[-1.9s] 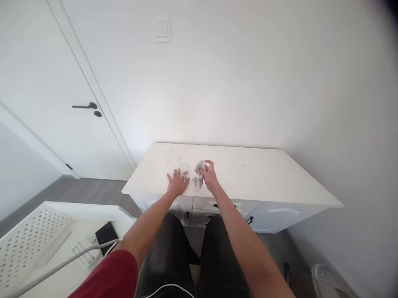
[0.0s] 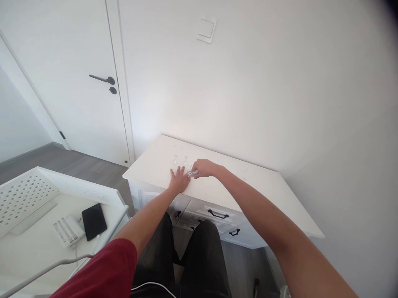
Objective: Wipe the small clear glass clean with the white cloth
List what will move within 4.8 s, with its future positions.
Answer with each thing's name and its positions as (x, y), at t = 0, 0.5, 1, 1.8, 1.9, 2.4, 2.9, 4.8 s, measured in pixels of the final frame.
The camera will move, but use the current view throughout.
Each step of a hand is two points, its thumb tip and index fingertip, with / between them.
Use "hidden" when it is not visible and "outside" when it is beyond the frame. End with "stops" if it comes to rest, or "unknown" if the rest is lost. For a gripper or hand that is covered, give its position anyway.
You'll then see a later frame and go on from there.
right hand: (195, 178)/(196, 176) (189, 172)/(192, 173) (190, 167)/(191, 167) (184, 169)/(186, 170) (185, 171)/(187, 171) (188, 172)/(189, 171) (202, 161)/(198, 164) (182, 170)/(185, 171)

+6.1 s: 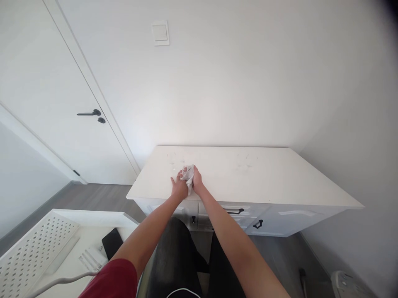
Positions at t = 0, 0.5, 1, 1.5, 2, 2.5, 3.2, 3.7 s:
white cloth: (186, 173) (188, 178) (191, 182) (197, 219) (194, 229) (197, 210) (197, 231) (202, 210)
small clear glass: (186, 174) (183, 172) (187, 174) (187, 196) (184, 206) (188, 200) (196, 215) (200, 213)
left hand: (188, 187)/(189, 173) (186, 188)/(189, 174) (186, 184)/(189, 176) (181, 178)/(196, 178) (191, 185)/(191, 188) (174, 186)/(174, 186) (196, 201)/(194, 200) (212, 209)/(210, 207)

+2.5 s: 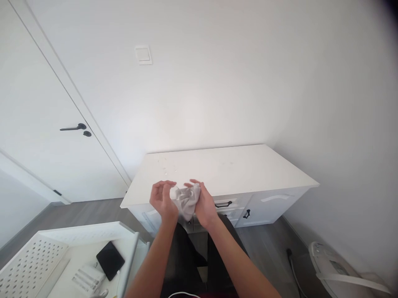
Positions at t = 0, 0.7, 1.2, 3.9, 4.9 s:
white cloth: (188, 202) (190, 220) (193, 203) (237, 172) (236, 174)
small clear glass: (180, 195) (187, 206) (191, 205) (234, 164) (234, 164)
left hand: (166, 184)/(166, 184) (185, 192)/(184, 192) (200, 198)/(198, 197) (202, 241)/(211, 239) (171, 178)/(163, 175)
right hand: (202, 182)/(195, 183) (196, 198)/(191, 203) (188, 215)/(185, 214) (236, 175)/(237, 171) (235, 175)/(237, 172)

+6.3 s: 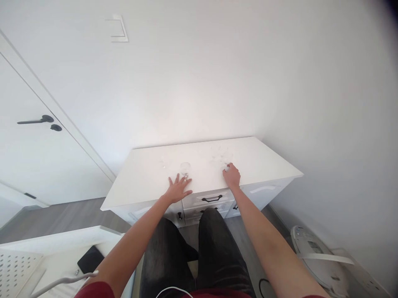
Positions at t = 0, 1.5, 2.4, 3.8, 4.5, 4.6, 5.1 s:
white cloth: (226, 167) (207, 172) (194, 171) stops
small clear glass: (185, 171) (194, 170) (190, 176) stops
left hand: (191, 191)/(191, 178) (188, 199)/(199, 180) stops
right hand: (225, 170)/(227, 166) (211, 161)/(206, 163) (191, 173)/(195, 172) (193, 175)/(193, 172) (200, 175)/(193, 178) (198, 176)/(194, 177) (192, 176)/(192, 177)

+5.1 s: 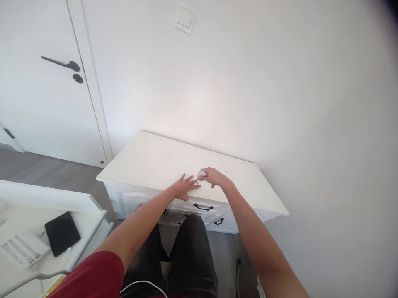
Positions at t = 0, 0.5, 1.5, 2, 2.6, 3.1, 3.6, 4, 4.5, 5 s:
right hand: (200, 179)/(199, 179) (202, 176)/(204, 177) (202, 172)/(203, 175) (211, 181)/(204, 182) (198, 173)/(200, 175) (211, 180)/(202, 181) (202, 171)/(204, 176) (209, 179)/(203, 179) (202, 180)/(202, 179) (208, 173)/(204, 170)

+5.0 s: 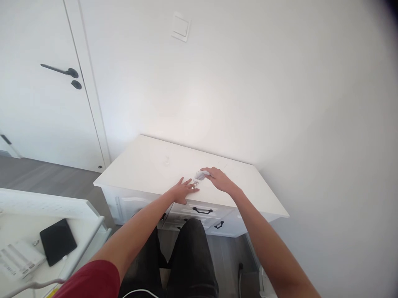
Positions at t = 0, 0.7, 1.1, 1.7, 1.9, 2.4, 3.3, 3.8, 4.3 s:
white cloth: (201, 175) (204, 177) (207, 177) (195, 175) (195, 172) (204, 176) (191, 173) (196, 176) (201, 179)
small clear glass: (198, 180) (196, 181) (196, 174) (190, 177) stops
right hand: (206, 175)/(202, 173) (213, 178)/(207, 170) (205, 179)/(203, 168) (195, 176)/(197, 167) (194, 175)/(195, 172) (211, 169)/(198, 172) (191, 176)/(193, 174) unknown

